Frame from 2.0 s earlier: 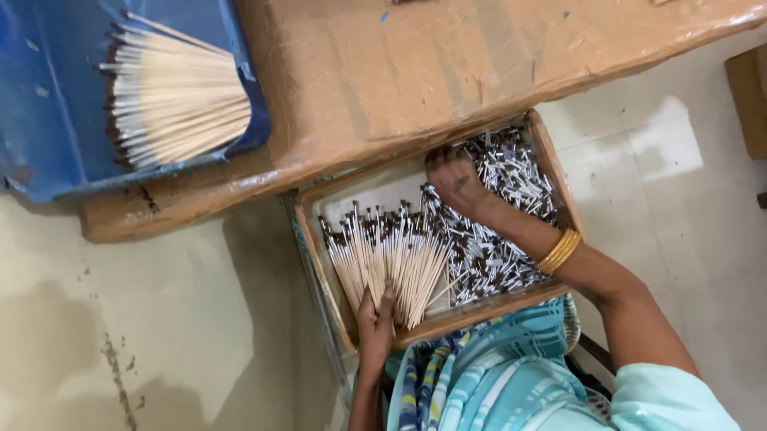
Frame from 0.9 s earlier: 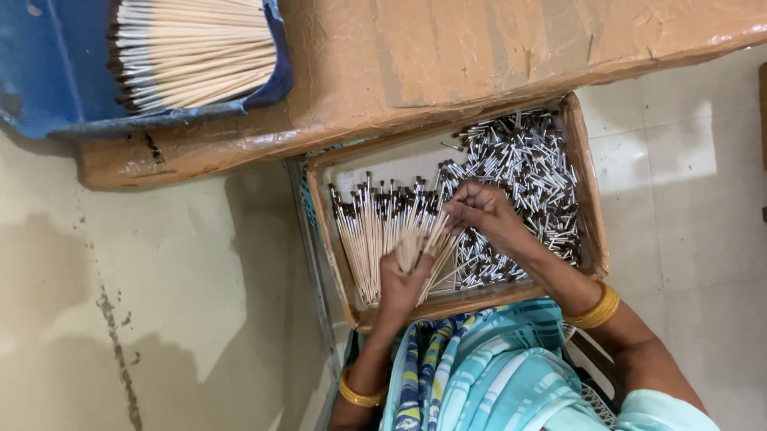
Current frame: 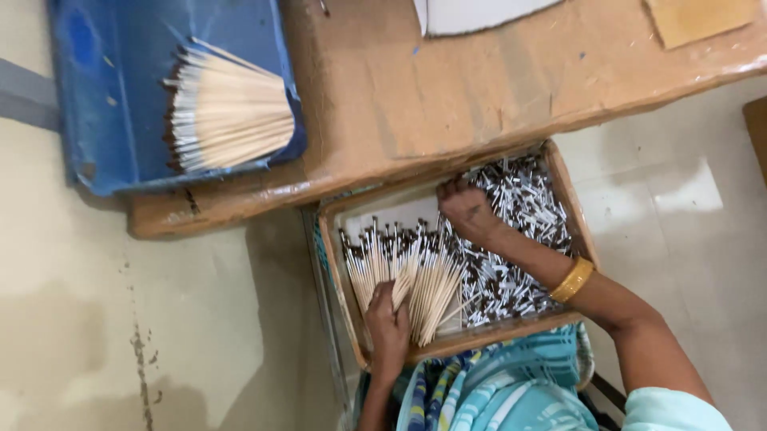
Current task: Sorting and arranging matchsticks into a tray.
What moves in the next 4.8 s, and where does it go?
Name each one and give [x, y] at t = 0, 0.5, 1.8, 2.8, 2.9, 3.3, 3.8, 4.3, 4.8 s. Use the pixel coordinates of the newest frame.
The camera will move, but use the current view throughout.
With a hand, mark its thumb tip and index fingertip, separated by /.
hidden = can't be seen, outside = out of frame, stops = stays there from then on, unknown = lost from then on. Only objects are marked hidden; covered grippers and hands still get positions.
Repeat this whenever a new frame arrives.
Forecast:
bundle of bare wooden sticks: [400, 287] [383, 272] [370, 273] [361, 281] [374, 286] [366, 277] [403, 262] [408, 268] [390, 265]
left hand: [402, 297]/[398, 278] [404, 276]/[402, 261] [377, 285]/[373, 271] [377, 284]/[382, 279] [383, 290]/[387, 281] [376, 281]/[385, 291] [421, 263]/[422, 251] [428, 274]/[433, 263] [401, 272]/[409, 262]
right hand: [441, 204]/[443, 193] [434, 215]/[433, 217] [425, 235]/[423, 236] [424, 224]/[405, 213] [454, 187]/[440, 171] [464, 190]/[448, 181] [460, 204]/[457, 198] [456, 220]/[456, 225] [452, 224]/[451, 230]

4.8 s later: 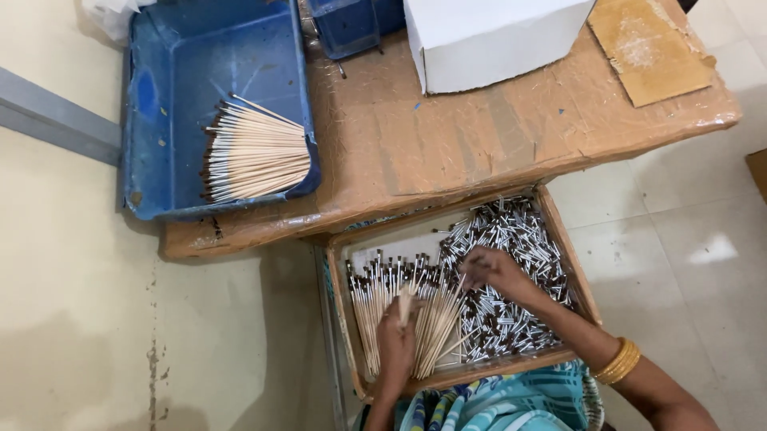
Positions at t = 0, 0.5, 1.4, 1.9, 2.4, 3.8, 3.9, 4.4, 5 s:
bundle of bare wooden sticks: [405, 306] [403, 313] [393, 327] [391, 326] [389, 324] [403, 326] [405, 318] [423, 305] [404, 322]
left hand: [416, 314]/[423, 304] [414, 318]/[419, 309] [407, 329]/[412, 318] unknown
right hand: [463, 268]/[462, 273] [482, 251]/[470, 242] [475, 246]/[461, 228] [470, 250]/[466, 235] [457, 262]/[456, 261] [455, 246]/[445, 233] [460, 238]/[456, 232] [462, 257]/[462, 263] [447, 234]/[438, 220]

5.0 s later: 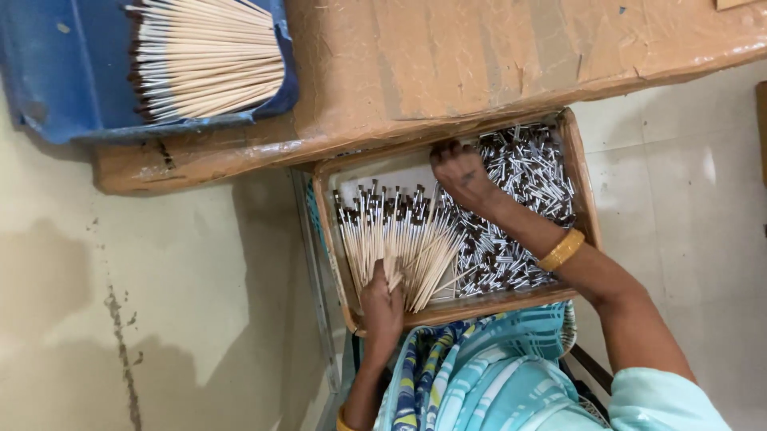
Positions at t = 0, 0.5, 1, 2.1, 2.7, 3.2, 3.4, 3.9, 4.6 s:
bundle of bare wooden sticks: [391, 263] [397, 256] [409, 255] [386, 268] [402, 256] [414, 248] [410, 248] [418, 254] [377, 256]
left hand: [393, 283]/[388, 258] [418, 263]/[424, 249] [424, 262]/[434, 251] [397, 279]/[400, 266] [422, 262]/[423, 251] [433, 256]/[441, 243] [436, 257]/[442, 242] [437, 258]/[441, 245] [384, 272]/[381, 254]
right hand: [447, 167]/[439, 149] [448, 190]/[445, 191] [457, 211]/[455, 216] [456, 175]/[448, 157] [468, 180]/[468, 170] [474, 201]/[471, 205] [473, 203]/[470, 207] [460, 217]/[461, 222] [470, 153]/[462, 137]

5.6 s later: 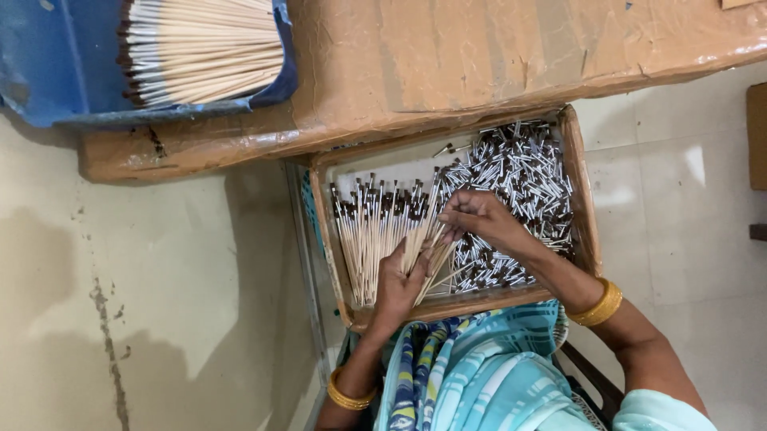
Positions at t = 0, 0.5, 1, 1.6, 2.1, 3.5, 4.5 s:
bundle of bare wooden sticks: [411, 251] [373, 262] [402, 252] [400, 263] [371, 249] [364, 254] [396, 250]
left hand: [430, 255]/[432, 242] [385, 270]/[392, 260] [418, 254]/[427, 241] [396, 268]/[399, 246] [380, 259]/[387, 247] [378, 258]/[383, 251] [416, 259]/[412, 246]
right hand: [446, 215]/[446, 220] [452, 165]/[439, 155] [455, 201]/[451, 206] [440, 222]/[437, 229] [446, 177]/[450, 169] [473, 193]/[465, 177] [477, 182]/[479, 166]

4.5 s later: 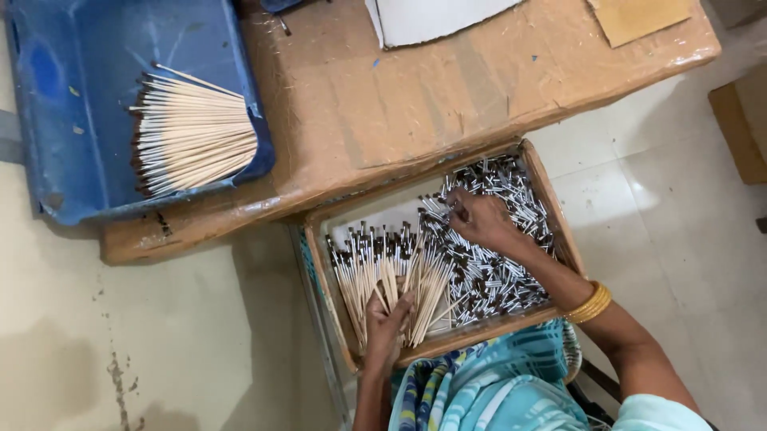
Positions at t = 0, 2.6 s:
bundle of bare wooden sticks: [391, 290] [373, 285]
left hand: [411, 295]/[405, 284] [377, 293]/[374, 280]
right hand: [455, 215]/[454, 201] [445, 206]/[440, 193]

